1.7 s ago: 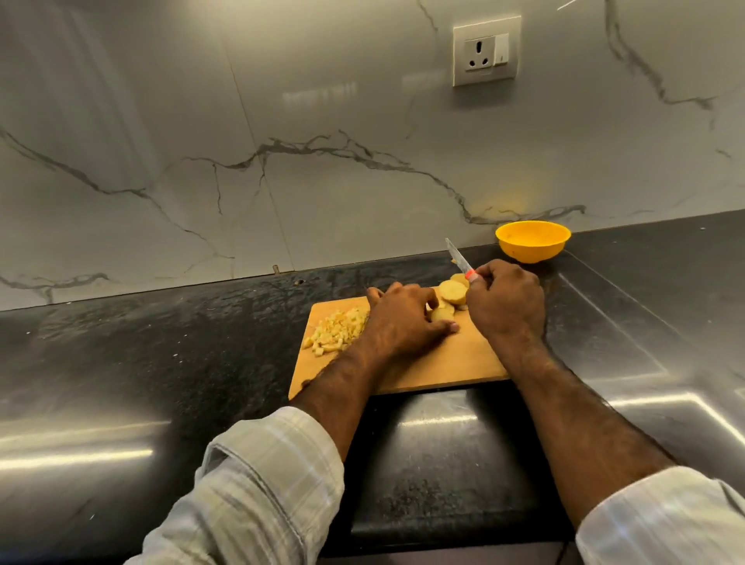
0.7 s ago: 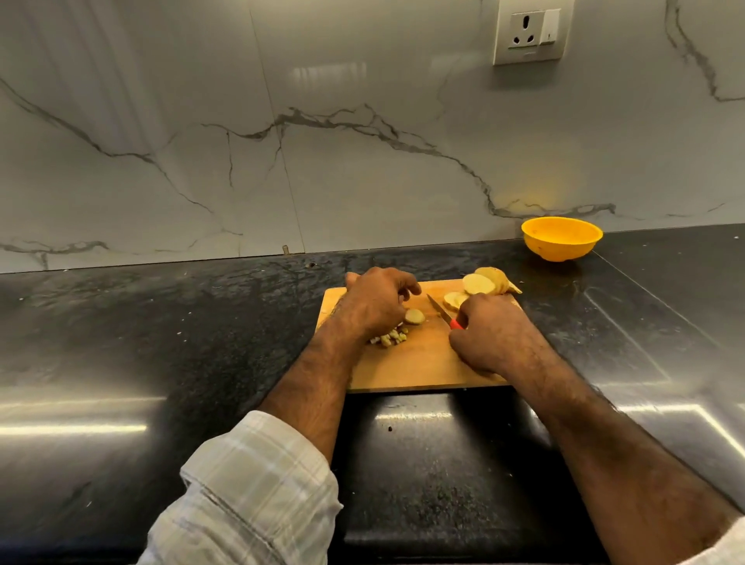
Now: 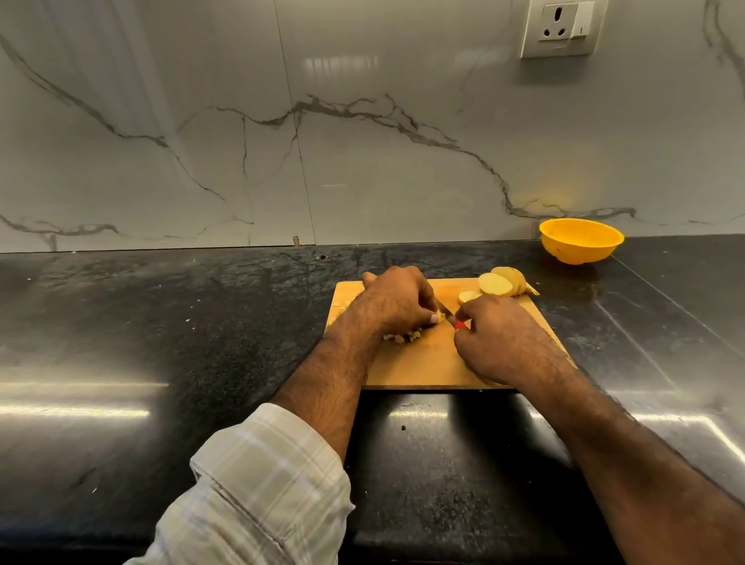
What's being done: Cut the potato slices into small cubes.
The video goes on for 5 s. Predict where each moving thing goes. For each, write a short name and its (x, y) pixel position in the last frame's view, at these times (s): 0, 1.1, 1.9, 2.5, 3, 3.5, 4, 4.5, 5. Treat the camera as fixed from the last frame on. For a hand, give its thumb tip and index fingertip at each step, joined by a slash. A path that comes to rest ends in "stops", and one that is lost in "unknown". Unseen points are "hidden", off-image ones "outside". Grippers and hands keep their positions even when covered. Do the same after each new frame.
small knife with red handle: (452, 318) (443, 327) (433, 322) (447, 320) (464, 302) (470, 313) (457, 317) (452, 309) (442, 308)
left hand: (436, 315)/(432, 311) (430, 315)/(428, 314) (421, 311)/(420, 312) (424, 310)/(422, 310) (438, 310)/(421, 310) (451, 305)/(435, 302) (442, 305)/(441, 304) (433, 309)/(435, 308) (433, 310)/(435, 311)
right hand: (457, 329)/(456, 316) (447, 346)/(444, 324) (439, 346)/(436, 328) (451, 339)/(450, 318) (471, 312)/(468, 293) (475, 326)/(470, 303) (460, 331)/(457, 308) (455, 323)/(452, 306) (447, 326)/(446, 307)

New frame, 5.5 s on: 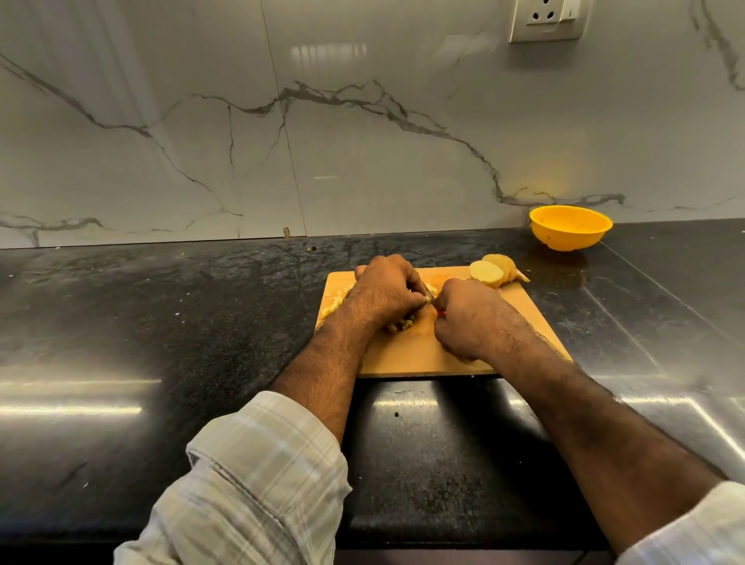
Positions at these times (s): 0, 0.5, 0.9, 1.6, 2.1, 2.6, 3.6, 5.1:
small knife with red handle: (433, 301) (431, 307) (444, 301) (461, 276) (493, 275) (494, 266) (460, 303) (443, 300)
large round potato slice: (460, 285) (460, 285) (460, 285) (460, 285) (469, 286) (471, 283) (431, 288) (428, 296)
left hand: (424, 295)/(424, 297) (416, 294)/(417, 296) (405, 263)/(403, 269) (407, 262)/(402, 266) (463, 294)/(462, 267) (468, 296)/(465, 271) (432, 272)/(420, 270) (432, 299)/(429, 289)
right hand: (437, 320)/(436, 300) (433, 320)/(433, 300) (448, 311)/(448, 294) (462, 285)/(463, 269) (494, 288)/(496, 271) (493, 274)/(497, 257) (462, 314)/(464, 295) (446, 308)/(444, 294)

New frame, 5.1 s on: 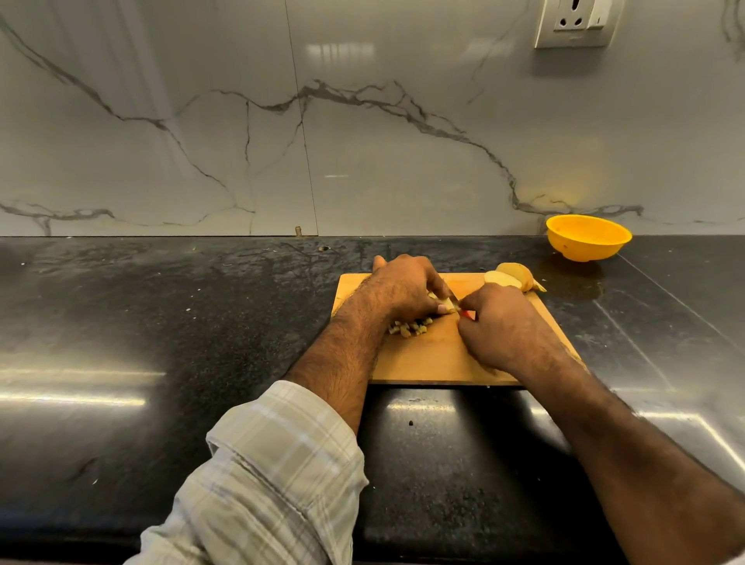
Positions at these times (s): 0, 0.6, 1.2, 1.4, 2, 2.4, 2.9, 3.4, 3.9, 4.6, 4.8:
small knife with red handle: (459, 308) (453, 309) (445, 311) (452, 303) (445, 308) (445, 310) (470, 295) (479, 304) (475, 306) (468, 309) (468, 310)
left hand: (447, 306)/(443, 295) (442, 305)/(435, 297) (438, 305)/(436, 299) (436, 305)/(433, 296) (438, 308)/(430, 301) (432, 308)/(430, 302) (442, 294)/(434, 293) (451, 300)/(441, 280) (450, 304)/(456, 293) stops
right hand: (462, 316)/(460, 301) (454, 318)/(453, 299) (448, 323)/(449, 302) (455, 314)/(452, 300) (447, 316)/(445, 302) (447, 321)/(446, 304) (477, 305)/(474, 289) (483, 317)/(482, 296) (477, 317)/(473, 299) (467, 318)/(469, 303) (466, 322)/(466, 302)

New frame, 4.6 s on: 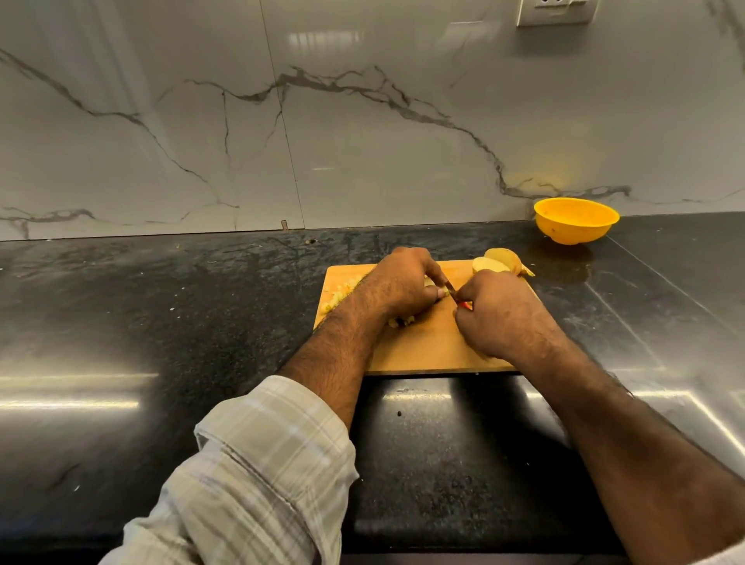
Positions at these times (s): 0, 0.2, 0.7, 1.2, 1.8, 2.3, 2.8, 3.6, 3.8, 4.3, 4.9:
small knife with red handle: (456, 297) (456, 298) (451, 298) (450, 288) (444, 295) (440, 297) (437, 299) (428, 302) (438, 289) (446, 295) (432, 306)
large round potato slice: (441, 288) (440, 287) (440, 287) (439, 286) (436, 285) (434, 283) (436, 286) (428, 285) (430, 286) (427, 289) (409, 290)
left hand: (445, 290)/(444, 285) (443, 289)/(445, 283) (439, 289)/(439, 284) (435, 290)/(432, 285) (429, 292)/(427, 286) (425, 291)/(425, 286) (420, 292)/(420, 287) (414, 291)/(414, 289) (420, 280)/(416, 281) (405, 262)/(400, 265) (400, 261)/(395, 264)
right hand: (455, 306)/(457, 291) (455, 310)/(454, 290) (451, 312)/(450, 292) (450, 304)/(451, 288) (445, 305)/(443, 289) (437, 315)/(436, 291) (439, 314)/(438, 295) (430, 313)/(426, 294) (440, 298)/(437, 283) (449, 301)/(448, 284) (433, 309)/(431, 288)

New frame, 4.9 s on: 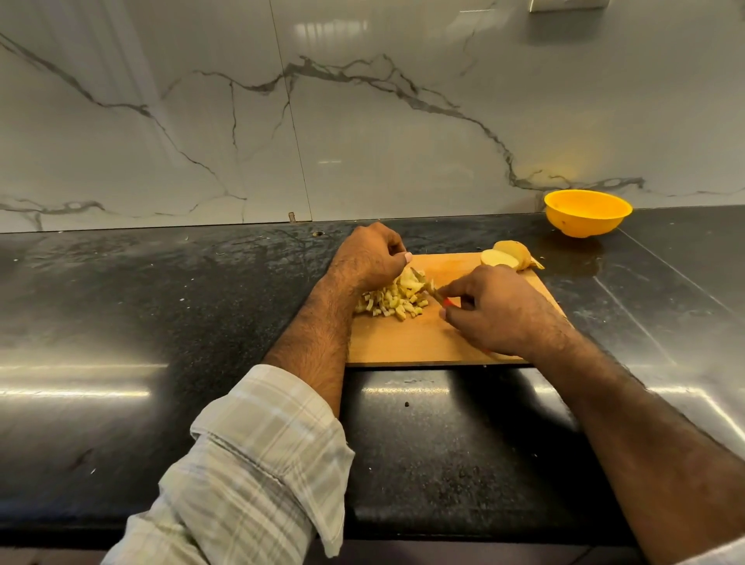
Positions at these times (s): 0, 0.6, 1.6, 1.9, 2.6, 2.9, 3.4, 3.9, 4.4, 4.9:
small knife with red handle: (440, 298) (446, 273) (495, 238) (514, 243) (491, 285) (479, 287) (469, 288) (470, 287) (464, 292) (464, 285)
small potato slice: hidden hidden (485, 291) (481, 284) (470, 282) (462, 282) (449, 283) stops
left hand: (408, 253)/(403, 256) (426, 243)/(411, 252) (438, 261)/(433, 255) (503, 290)/(485, 281) (475, 281)/(469, 277) (460, 277)/(440, 275) (451, 280)/(437, 280) (446, 279)/(442, 278) (447, 278)/(445, 277) (441, 279)/(441, 280)
right hand: (441, 300)/(439, 280) (450, 281)/(458, 270) (503, 248)/(509, 247) (521, 252)/(532, 255) (495, 297)/(505, 281) (482, 305)/(491, 286) (474, 303)/(478, 287) (474, 305)/(471, 280) (468, 312)/(464, 286) (468, 302)/(464, 277)

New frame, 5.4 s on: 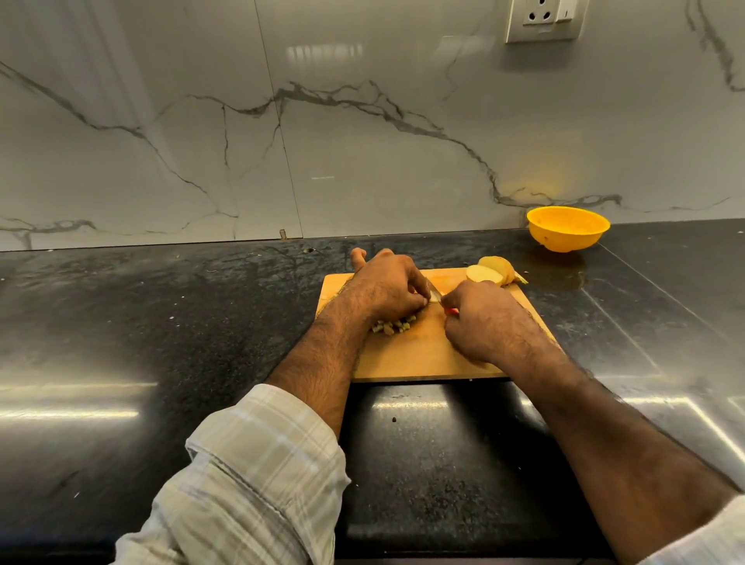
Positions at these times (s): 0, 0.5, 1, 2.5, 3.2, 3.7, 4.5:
small knife with red handle: (443, 303) (441, 307) (437, 306) (471, 296) (463, 299) (465, 297) (453, 303)
left hand: (425, 297)/(426, 299) (422, 298)/(426, 300) (421, 300)/(424, 300) (447, 286)/(438, 288) (437, 285)/(438, 281) (438, 283)/(430, 283) (435, 290)/(434, 290)
right hand: (447, 318)/(444, 299) (443, 328)/(442, 302) (443, 328)/(443, 306) (473, 311)/(473, 288) (465, 314)/(464, 289) (466, 313)/(468, 288) (456, 319)/(455, 296)

